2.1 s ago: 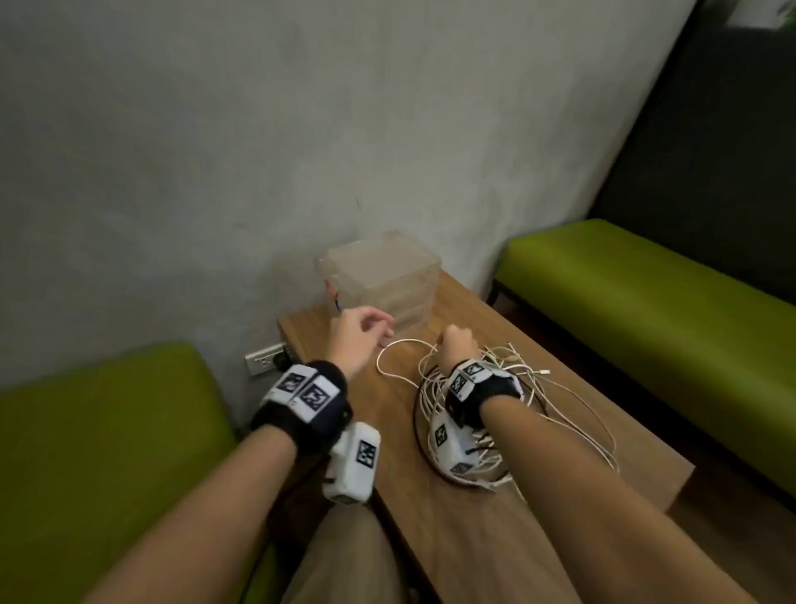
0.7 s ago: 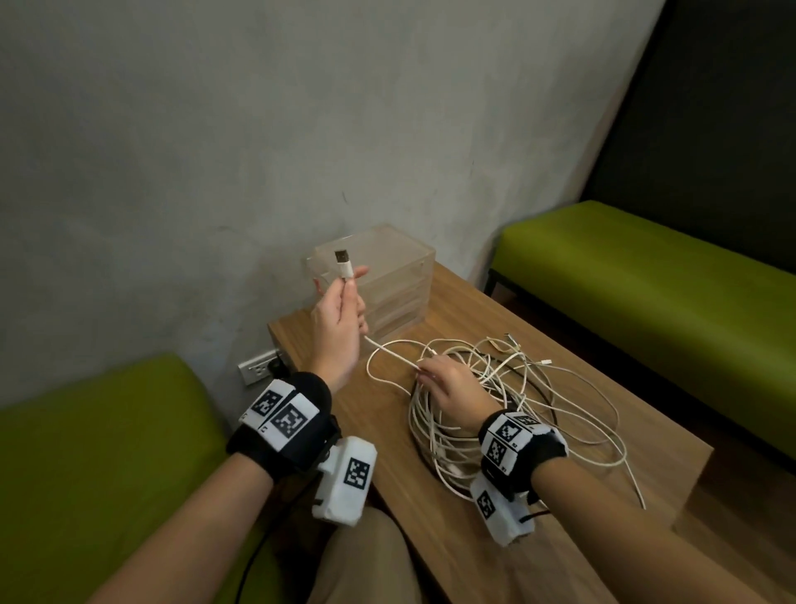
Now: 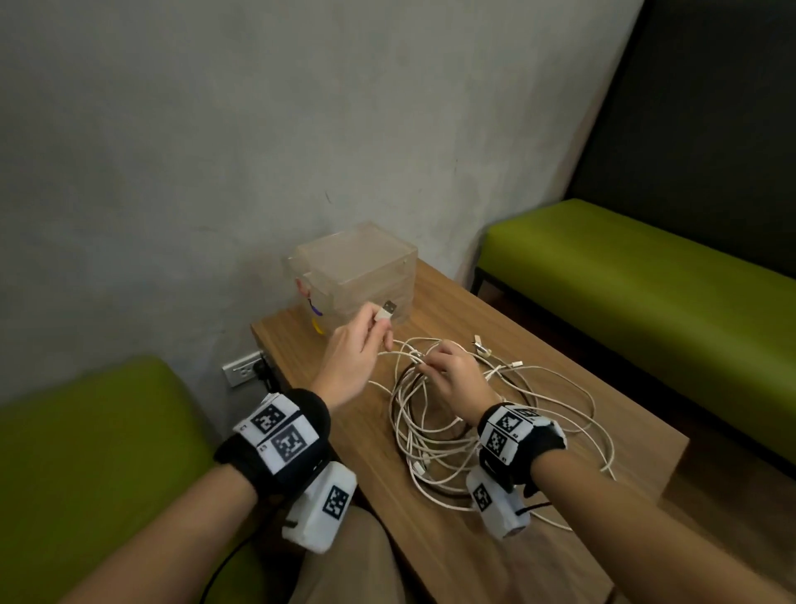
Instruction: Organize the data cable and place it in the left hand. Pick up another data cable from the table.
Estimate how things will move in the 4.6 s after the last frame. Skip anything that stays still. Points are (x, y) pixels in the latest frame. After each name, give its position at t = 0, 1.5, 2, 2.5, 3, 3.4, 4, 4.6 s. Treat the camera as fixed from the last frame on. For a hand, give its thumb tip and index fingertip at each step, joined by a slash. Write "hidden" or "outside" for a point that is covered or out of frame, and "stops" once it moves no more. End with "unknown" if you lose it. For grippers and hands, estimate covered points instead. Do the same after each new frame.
white USB cable: (400, 354) (375, 311) (420, 305) (378, 314) (407, 320) (367, 339) (351, 303) (301, 303)
tangle of white and black cables: (454, 417) (439, 451) (450, 456) (431, 430) (434, 449) (429, 457) (430, 440) (415, 439)
left hand: (390, 317)/(393, 331) (445, 364)/(450, 362) (409, 310)/(424, 326) (319, 214)/(338, 233) (435, 371)/(431, 371) (425, 355)/(420, 380) (418, 332)/(415, 351) (382, 277)/(391, 299)
right hand: (419, 365)/(419, 368) (436, 367)/(429, 369) (413, 370)/(404, 367) (439, 386)/(425, 380) (441, 378)/(427, 370) (431, 392)/(432, 394) (440, 366)/(448, 369) (459, 388)/(458, 386)

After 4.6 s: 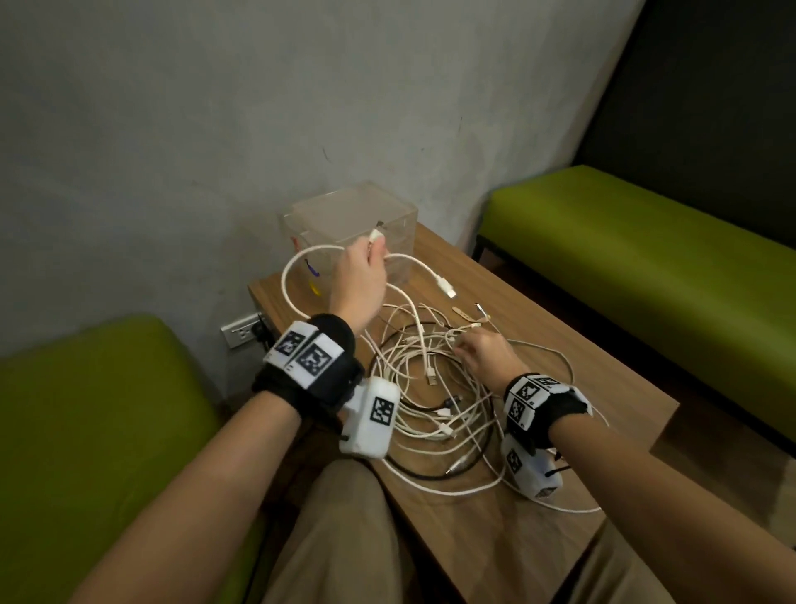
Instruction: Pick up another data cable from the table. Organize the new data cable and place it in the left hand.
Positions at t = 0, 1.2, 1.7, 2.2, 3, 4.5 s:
white USB cable: (296, 258) (212, 412) (207, 429) (268, 414) (257, 329) (295, 355)
grey-beige data cable: hidden hidden (375, 309) (346, 299) (305, 284) (348, 276)
left hand: (380, 233)/(388, 257) (192, 276)/(210, 291) (169, 273)/(195, 263) (280, 296)/(294, 306) (210, 208)/(229, 220) (265, 232)/(292, 252)
right hand: (455, 350)/(454, 349) (207, 325)/(202, 329) (331, 339)/(330, 334) (345, 304)/(353, 313) (362, 327)/(369, 346) (386, 319)/(394, 338)

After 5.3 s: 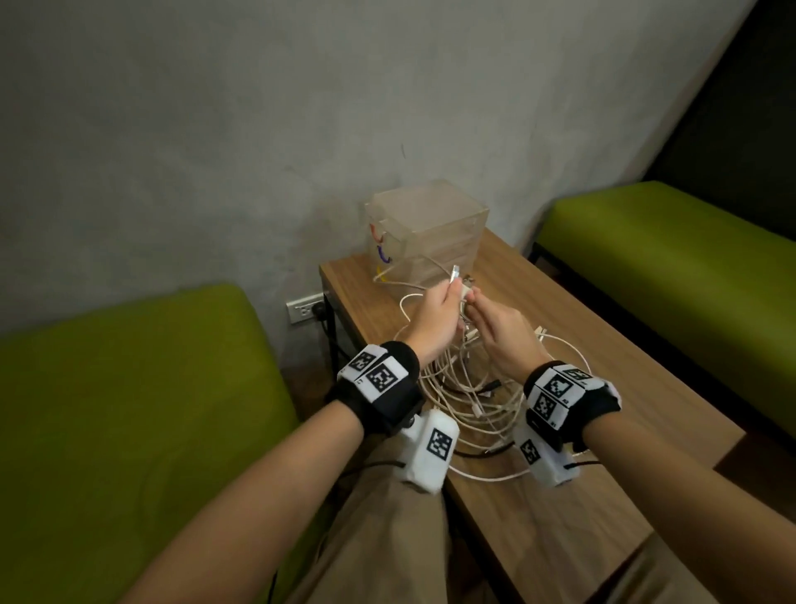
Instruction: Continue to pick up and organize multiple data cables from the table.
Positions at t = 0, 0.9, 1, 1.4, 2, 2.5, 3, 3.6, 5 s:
white USB cable: (465, 293) (456, 272) (485, 297) (476, 296) (419, 344) (398, 316) (300, 440) (318, 307) (286, 313)
grey-beige data cable: (417, 259) (492, 340) (506, 341) (510, 346) (467, 283) (420, 285) (319, 321) (329, 330) (294, 328)
tangle of white and black cables: (473, 386) (477, 370) (479, 375) (483, 382) (476, 361) (490, 353) stops
left hand: (456, 278)/(475, 299) (454, 258)/(465, 287) (479, 282)/(486, 310) (472, 281)/(487, 303) (420, 236)/(440, 256) (390, 227)/(405, 251) (242, 201)/(268, 220) (302, 230)/(314, 251) (270, 187)/(285, 192)
right hand: (465, 309)/(458, 309) (498, 322)/(500, 332) (484, 322)/(490, 320) (481, 336)/(488, 294) (506, 344)/(501, 338) (426, 270)/(420, 253) (352, 271)/(348, 275) (311, 249)/(299, 238) (302, 238)/(286, 236)

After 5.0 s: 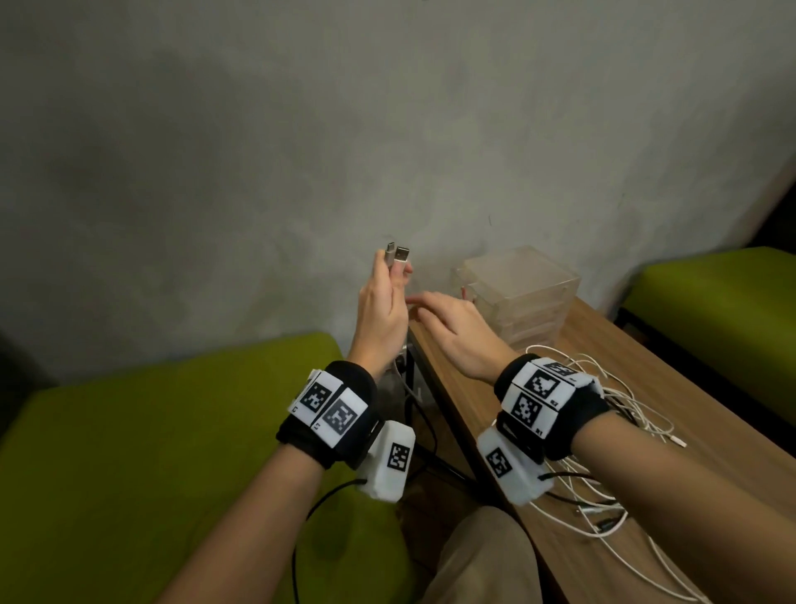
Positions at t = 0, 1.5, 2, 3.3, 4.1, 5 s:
white USB cable: (400, 371) (557, 331) (544, 339) (557, 326) (550, 310) (514, 378)
grey-beige data cable: (407, 386) (549, 322) (538, 329) (551, 315) (541, 301) (503, 231)
thin white data cable: hidden (599, 368) (592, 365) (605, 375) (586, 370) (555, 340)
tangle of white and black cables: (609, 411) (609, 411) (609, 411) (609, 411) (609, 411) (587, 424)
left hand: (398, 263)/(409, 266) (549, 328)/(568, 332) (536, 338)/(551, 348) (564, 331)/(566, 326) (557, 311)/(569, 319) (521, 243)/(532, 260)
right hand: (417, 305)/(401, 301) (633, 406)/(623, 406) (629, 375)/(617, 373) (579, 292)/(576, 295) (564, 299)/(580, 298) (617, 411)/(614, 415)

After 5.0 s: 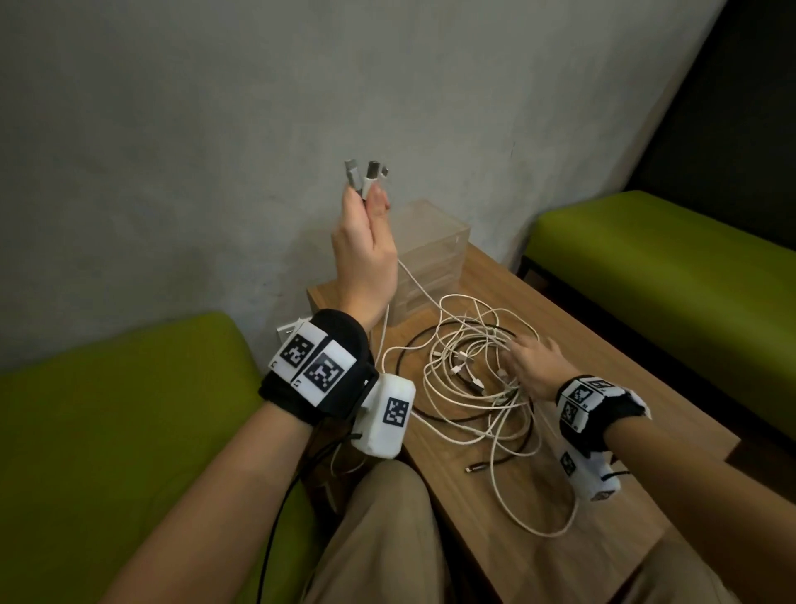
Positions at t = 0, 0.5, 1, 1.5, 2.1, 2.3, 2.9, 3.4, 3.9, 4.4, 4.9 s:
white USB cable: (383, 334) (497, 310) (386, 342) (413, 240) (458, 285) (397, 346) (450, 288) (413, 385) (399, 388) (394, 392) (411, 400)
grey-beige data cable: (353, 174) (495, 302) (385, 197) (413, 225) (457, 276) (421, 218) (436, 254) (447, 280) (431, 283) (417, 278) (430, 284)
thin white data cable: (420, 289) (447, 301) (443, 267) (477, 277) (389, 304) (452, 272) (344, 248) (344, 245) (321, 258) (317, 263) (321, 285)
tangle of white and black cables: (473, 367) (490, 398) (466, 370) (470, 361) (466, 368) (469, 361) (471, 365) (473, 359) (471, 351) (468, 355) (474, 360)
left hand: (375, 187)/(390, 206) (499, 314)/(492, 318) (389, 209)/(397, 220) (412, 237)/(412, 231) (463, 282)/(461, 294) (424, 228)/(421, 247) (447, 290)/(445, 283) (452, 288)/(448, 301) (435, 293)/(429, 307) (423, 288)/(418, 302) (436, 294)/(432, 308)
right hand: (504, 351)/(504, 355) (495, 315)/(490, 325) (509, 355)/(518, 376) (518, 326)/(522, 348) (487, 336)/(502, 360) (501, 363)/(514, 381) (482, 331)/(485, 344) (479, 340)/(490, 362) (497, 353)/(489, 348) (496, 372)/(502, 369) (509, 351)/(517, 356)

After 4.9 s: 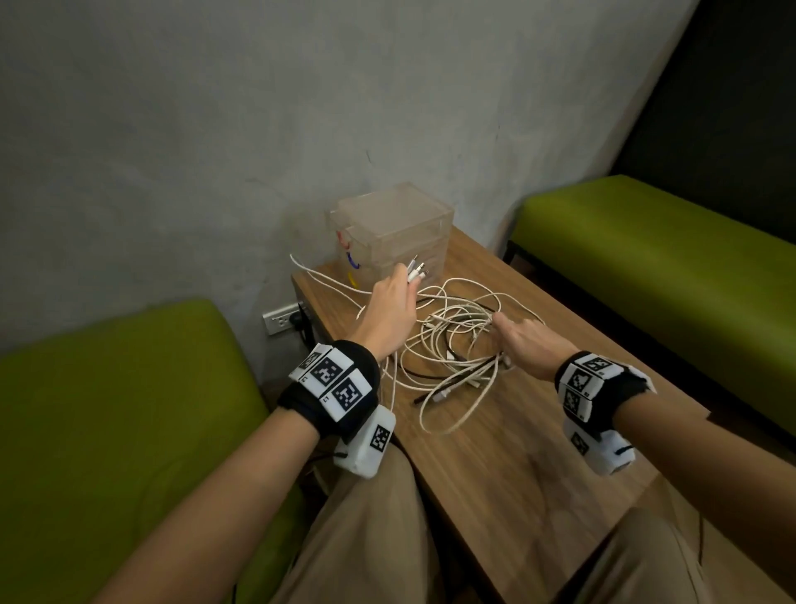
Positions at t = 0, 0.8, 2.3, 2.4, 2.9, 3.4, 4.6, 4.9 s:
white USB cable: (394, 380) (400, 380) (300, 361) (304, 362) (299, 358) (300, 367) (381, 381) (385, 379)
grey-beige data cable: (412, 265) (416, 260) (284, 374) (287, 375) (280, 377) (294, 376) (373, 377) (374, 386)
thin white data cable: (302, 266) (314, 286) (292, 349) (298, 350) (296, 349) (301, 353) (383, 366) (386, 364)
left hand: (418, 275)/(415, 289) (423, 269)/(425, 283) (274, 235)/(293, 238) (285, 240)/(305, 242) (291, 241)/(309, 233) (296, 249)/(319, 251) (398, 268)/(405, 286) (401, 268)/(412, 287)
right hand: (491, 331)/(499, 336) (497, 287)/(504, 295) (279, 224)/(260, 216) (282, 225)/(272, 226) (301, 241)/(300, 239) (300, 233)/(289, 205) (415, 385)/(421, 384) (431, 419)/(431, 400)

